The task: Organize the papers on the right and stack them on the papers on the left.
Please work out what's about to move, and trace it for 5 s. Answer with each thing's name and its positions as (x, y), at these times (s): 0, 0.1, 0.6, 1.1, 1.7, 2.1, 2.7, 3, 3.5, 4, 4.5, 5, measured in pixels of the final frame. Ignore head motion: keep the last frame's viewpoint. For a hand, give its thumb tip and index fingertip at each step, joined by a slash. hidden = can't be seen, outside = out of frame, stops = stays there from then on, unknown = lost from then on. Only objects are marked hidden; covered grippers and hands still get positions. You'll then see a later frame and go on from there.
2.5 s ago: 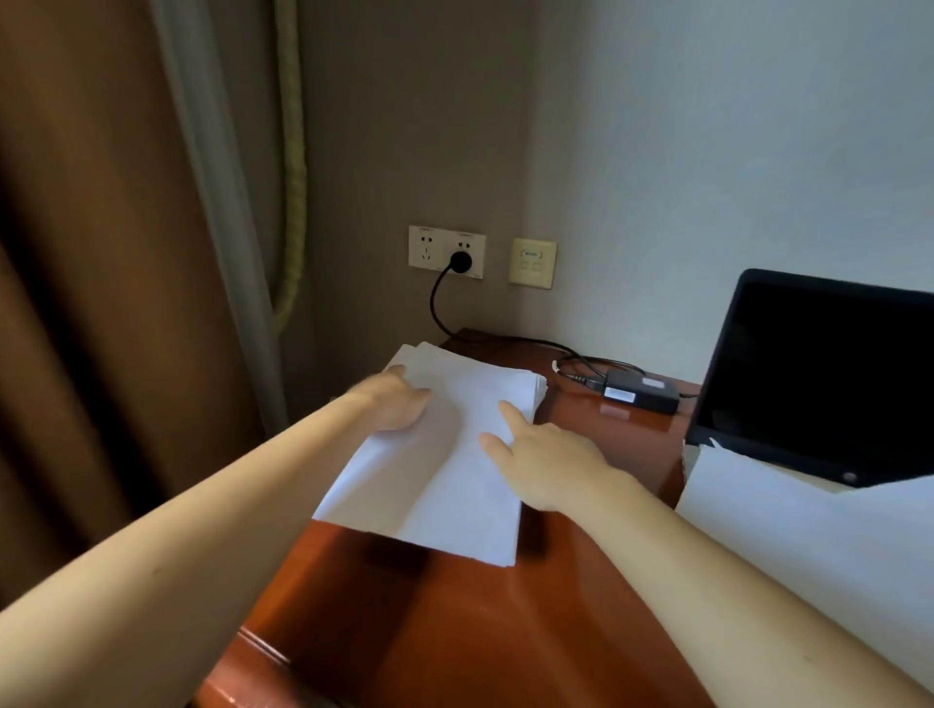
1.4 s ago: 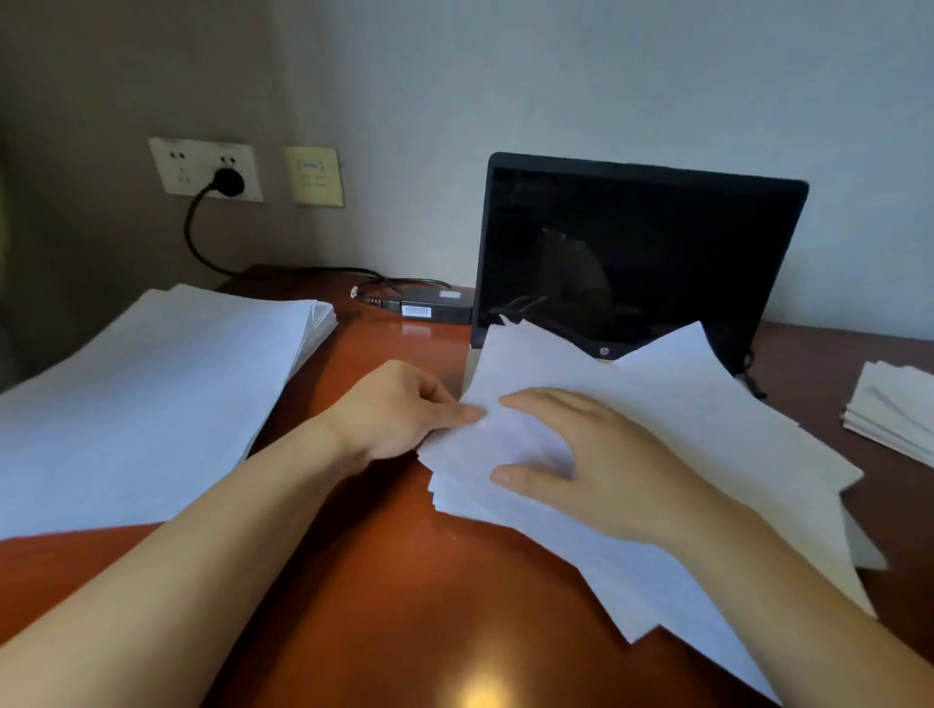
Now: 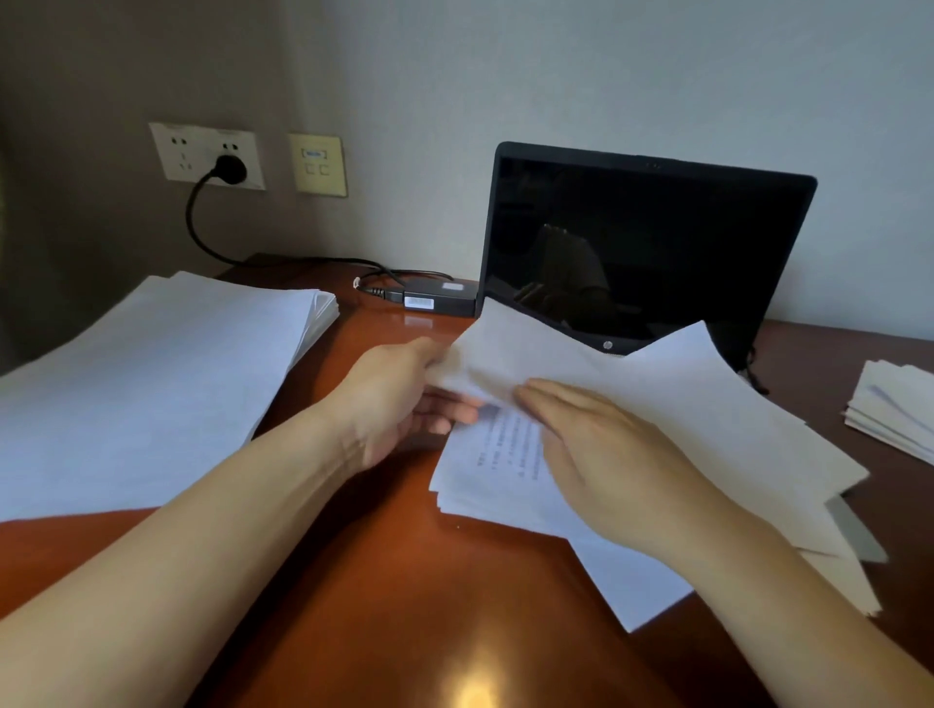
contract sheets with red stamp: (649, 416) (650, 410) (643, 407) (633, 414) (595, 380) (560, 306) (607, 160) (583, 252) (554, 259) (371, 326) (218, 367) (181, 365)
left hand: (443, 353)/(476, 374) (431, 357)/(467, 382) (508, 426)/(471, 432) (445, 377)/(405, 418) (422, 312)/(466, 358) (503, 311)/(520, 322) (522, 180)/(514, 141) (519, 243)/(524, 200) (492, 228)/(503, 220) (282, 272)/(287, 291) (115, 365)/(121, 376) (359, 329)/(344, 335)
right hand: (540, 429)/(515, 363) (571, 410)/(539, 350) (563, 424)/(530, 405) (550, 431)/(516, 397) (563, 407)/(563, 436) (606, 282)/(595, 276) (692, 178)/(698, 143) (641, 233)/(646, 199) (612, 253)/(612, 217) (461, 334)/(452, 293) (211, 362)/(250, 313) (437, 388)/(443, 370)

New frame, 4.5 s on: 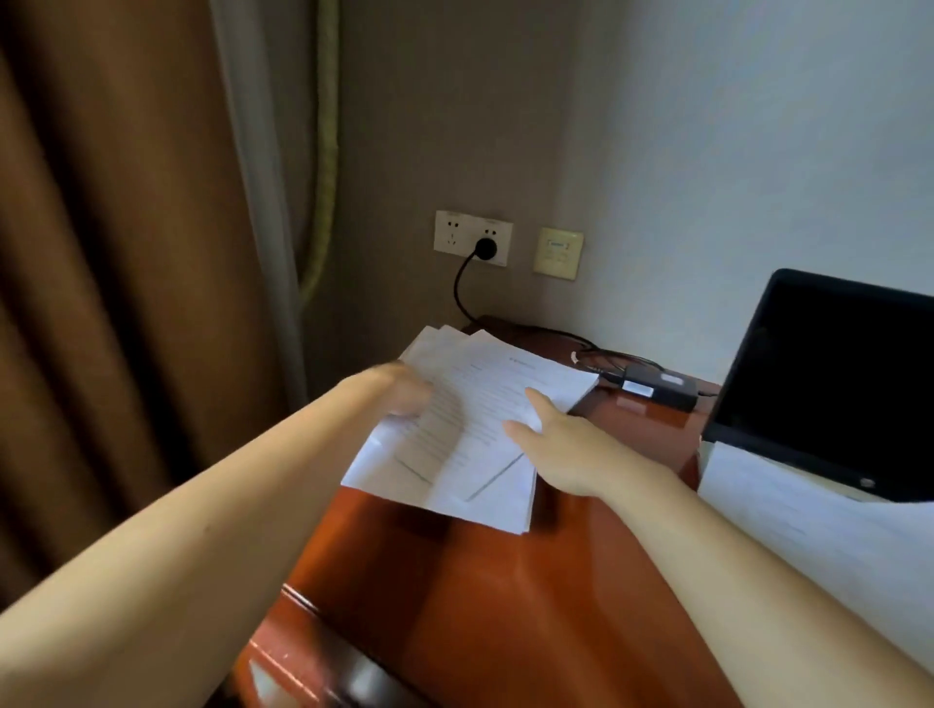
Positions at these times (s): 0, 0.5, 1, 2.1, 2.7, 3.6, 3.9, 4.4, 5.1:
contract sheets with red stamp: (474, 412) (448, 403) stops
sheets with opening flyer: (832, 555) (832, 555) outside outside outside outside (922, 514) outside (908, 529)
sheets with printed tables: hidden hidden hidden hidden hidden hidden (870, 621) (767, 579) (829, 596)
left hand: (416, 395)/(410, 402) (624, 414)/(599, 413) (748, 511)/(679, 513) (723, 515)/(690, 529) (724, 434)/(723, 460) (711, 450)/(684, 475) (746, 449)/(747, 483) (693, 511)/(642, 492) (675, 421)/(703, 438)
right hand: (511, 417)/(529, 379) (697, 487)/(693, 469) (781, 583)/(770, 500) (842, 547)/(804, 528) (810, 563)/(797, 482) (797, 585)/(798, 484) (932, 535)/(902, 464) (888, 568)/(826, 504) outside/(918, 512)

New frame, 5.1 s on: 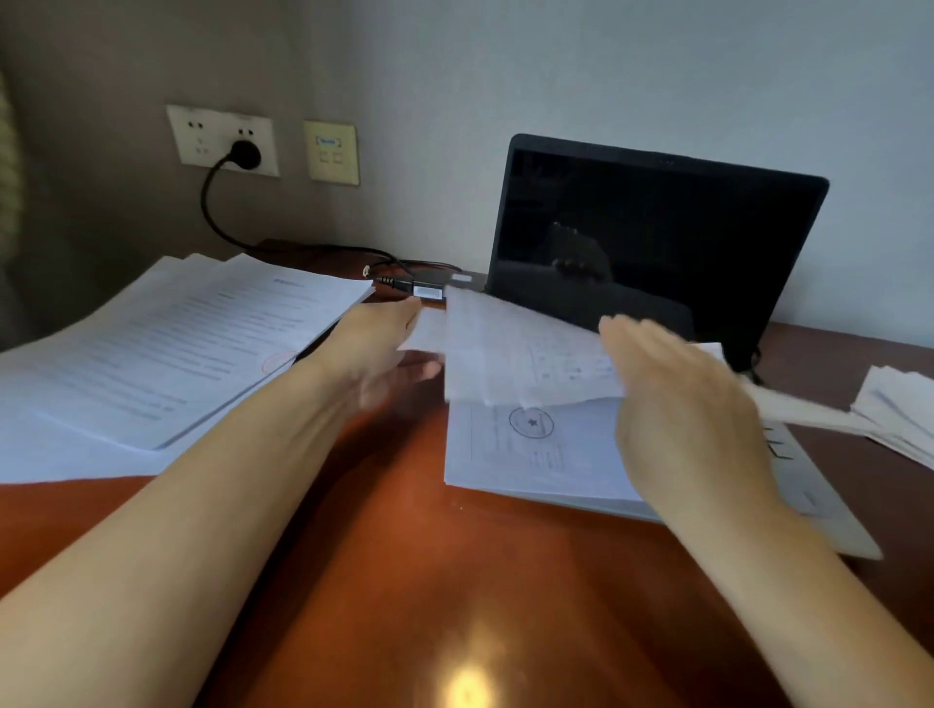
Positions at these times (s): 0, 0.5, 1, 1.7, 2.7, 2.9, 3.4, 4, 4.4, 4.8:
sheets with opening flyer: (591, 365) (653, 387) (639, 391) (635, 387) (677, 392) (678, 391) (569, 272) (636, 142) (623, 232) (561, 248)
sheets with printed tables: (547, 445) (536, 438) (491, 409) (488, 427) (497, 429) (527, 433) stops
left hand: (426, 312)/(448, 323) (441, 327)/(463, 349) (421, 312)/(417, 337) (422, 327)/(422, 351) (479, 355)/(401, 293) (484, 346)/(419, 316) (538, 317)/(512, 295) (545, 141)/(536, 124) (541, 242)/(523, 204) (459, 250)/(473, 269)
right hand: (664, 397)/(610, 350) (591, 392)/(565, 350) (559, 409)/(535, 373) (547, 409)/(526, 399) (552, 429)/(547, 403) (544, 435)/(538, 407) (645, 292)/(638, 281) (745, 133)/(751, 106) (705, 209)/(716, 181) (650, 261)/(647, 227)

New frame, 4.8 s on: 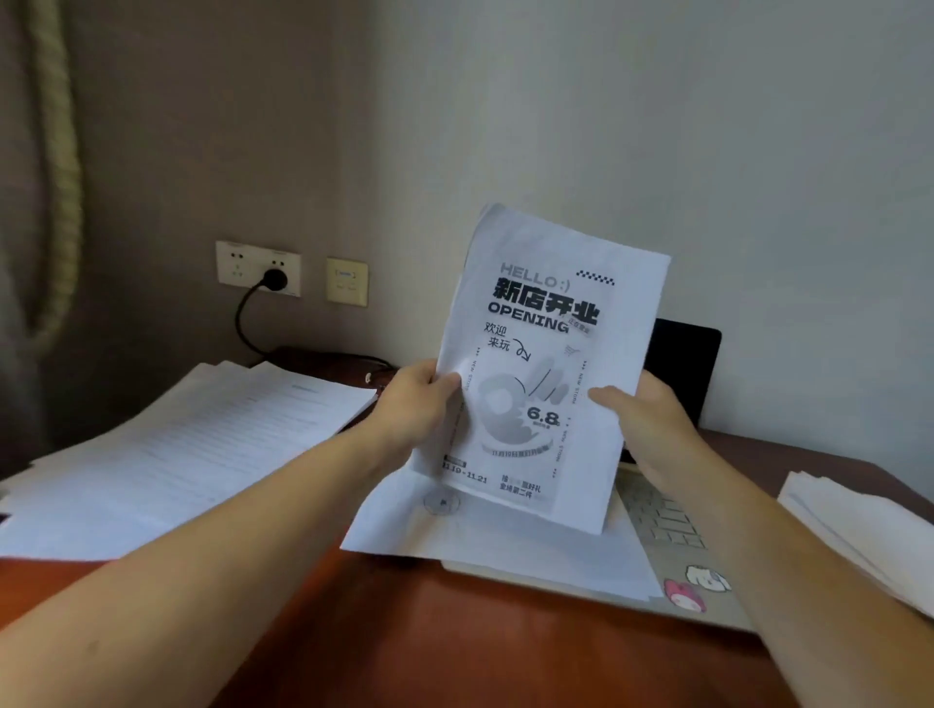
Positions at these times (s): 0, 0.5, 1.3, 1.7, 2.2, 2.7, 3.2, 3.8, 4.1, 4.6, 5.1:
sheets with opening flyer: (528, 372) (307, 387) (184, 449) stops
sheets with printed tables: (504, 540) (504, 540) (504, 540) (572, 508) (580, 503) (510, 465) (526, 476) (516, 444) (534, 390) (516, 391) (454, 401)
left hand: (451, 376)/(462, 390) (210, 356)/(208, 335) (329, 408)/(323, 386) (461, 452)/(446, 454) (474, 457)/(460, 483) (397, 421)/(407, 442) (429, 444)/(435, 453) (468, 441)/(463, 412) (461, 387)/(464, 390) (473, 393)/(446, 371) (377, 380)/(380, 365)
right hand: (591, 390)/(588, 366) (367, 394)/(393, 343) (376, 471)/(387, 435) (468, 572)/(475, 478) (460, 539)/(461, 467) (521, 489)/(544, 526) (494, 500)/(503, 496) (550, 457)/(537, 438) (593, 370)/(587, 351) (561, 402)/(570, 371) (521, 413)/(508, 389)

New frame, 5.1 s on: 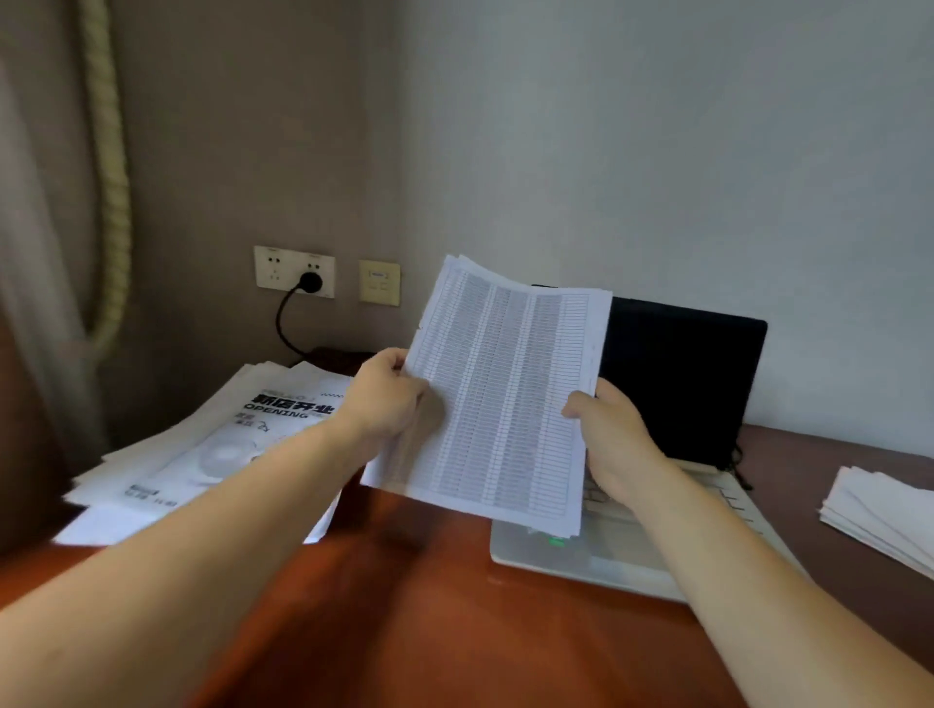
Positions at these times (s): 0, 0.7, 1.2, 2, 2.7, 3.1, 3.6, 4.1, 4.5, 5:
thick stack of white paper: (131, 518) (131, 518) (148, 450) (315, 336) (316, 246) (301, 262) (313, 273) (331, 269) (348, 262) (340, 266)
sheets with printed tables: (493, 397) (263, 455) (219, 457) (347, 382) (359, 308) (359, 330) (371, 337) (369, 334) (376, 341) (371, 341)
left hand: (420, 376)/(422, 362) (191, 423)/(181, 417) (169, 447)/(153, 443) (278, 372)/(283, 327) (281, 298)/(282, 279) (280, 309)/(271, 295) (309, 314)/(305, 294) (298, 154)/(294, 184) (281, 188)/(303, 200) (311, 241)/(305, 199)
right hand: (564, 408)/(550, 384) (335, 440)/(370, 395) (307, 419)/(311, 421) (385, 361)/(396, 344) (431, 307)/(444, 287) (416, 306)/(445, 274) (426, 308)/(447, 262) (430, 274)/(460, 232) (473, 225)/(449, 256) (449, 223)/(443, 242)

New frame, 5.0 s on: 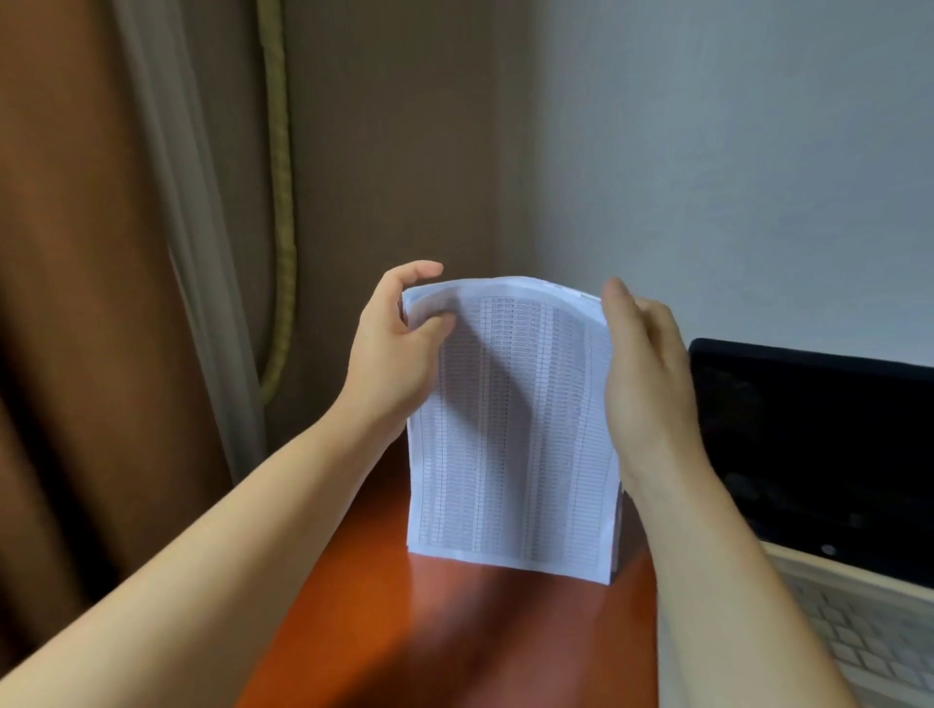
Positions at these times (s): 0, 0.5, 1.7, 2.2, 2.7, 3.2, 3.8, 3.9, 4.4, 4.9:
thick stack of white paper: (514, 431) (519, 420) (487, 381) (452, 413) (470, 419) (477, 432) (488, 430) (488, 426) (495, 429) (488, 419)
sheets with printed tables: (514, 431) (519, 420) (487, 388) (452, 413) (470, 419) (477, 432) (488, 430) (488, 426) (495, 429) (488, 419)
left hand: (447, 312)/(442, 268) (461, 413)/(458, 400) (450, 355)/(352, 269) (386, 358)/(375, 360) (380, 391)/(369, 385) (392, 453)/(368, 413) (390, 430)/(402, 418) (393, 425)/(407, 419) (393, 425)/(392, 419) (496, 344)/(469, 294)
right hand: (609, 289)/(598, 307) (558, 416)/(566, 388) (570, 398)/(567, 388) (561, 400)/(582, 405) (566, 401)/(571, 392) (549, 439)/(570, 413) (574, 440)/(572, 418) (580, 436)/(576, 425) (587, 432)/(586, 432) (599, 367)/(582, 358)

